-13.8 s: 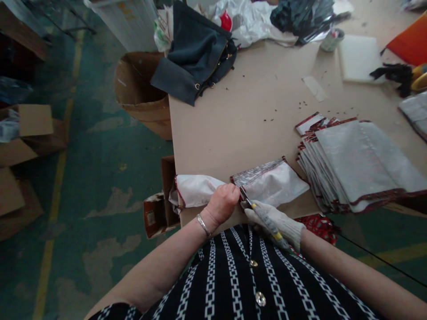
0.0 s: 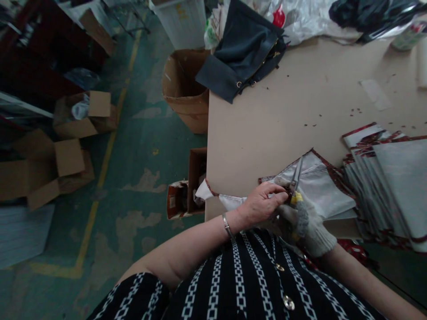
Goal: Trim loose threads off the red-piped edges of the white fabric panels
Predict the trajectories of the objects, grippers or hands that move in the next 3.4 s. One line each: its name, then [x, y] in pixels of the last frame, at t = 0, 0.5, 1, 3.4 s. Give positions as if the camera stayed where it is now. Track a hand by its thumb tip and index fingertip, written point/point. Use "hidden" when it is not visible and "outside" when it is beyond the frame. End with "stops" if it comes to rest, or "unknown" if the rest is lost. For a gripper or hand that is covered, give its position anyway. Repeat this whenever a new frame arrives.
yellow-handled scissors: hidden outside [304, 217] [312, 222]
chain of red-piped white fabric panels: [230, 201] [230, 220] [244, 214] [245, 206]
red-piped white fabric panel: hidden [346, 207] [318, 196] hidden
left hand: [282, 193]/[285, 194] [257, 208]/[254, 214] [276, 194]/[274, 198] [284, 196]/[282, 198]

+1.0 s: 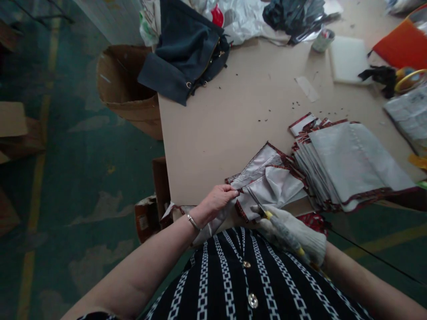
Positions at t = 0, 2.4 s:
chain of red-piped white fabric panels: [210, 225] [211, 216]

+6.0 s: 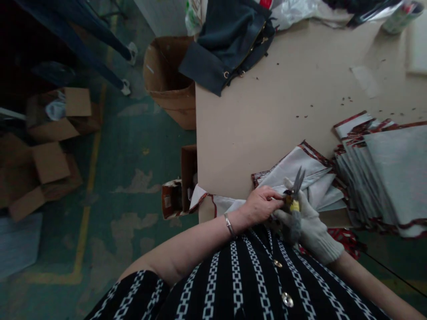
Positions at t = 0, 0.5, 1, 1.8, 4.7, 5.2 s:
yellow-handled scissors: hidden hidden [421, 170] [287, 215] [294, 213] [294, 214]
chain of red-piped white fabric panels: [223, 204] [215, 208] [231, 205] [227, 202] [232, 203] [225, 202]
red-piped white fabric panel: hidden [276, 203] [301, 187] [298, 184] hidden hidden
left hand: [281, 203]/[282, 204] [235, 195]/[237, 194] [275, 196]/[274, 199] [272, 196]/[272, 200] [281, 199]/[279, 201] [284, 194]/[283, 198]

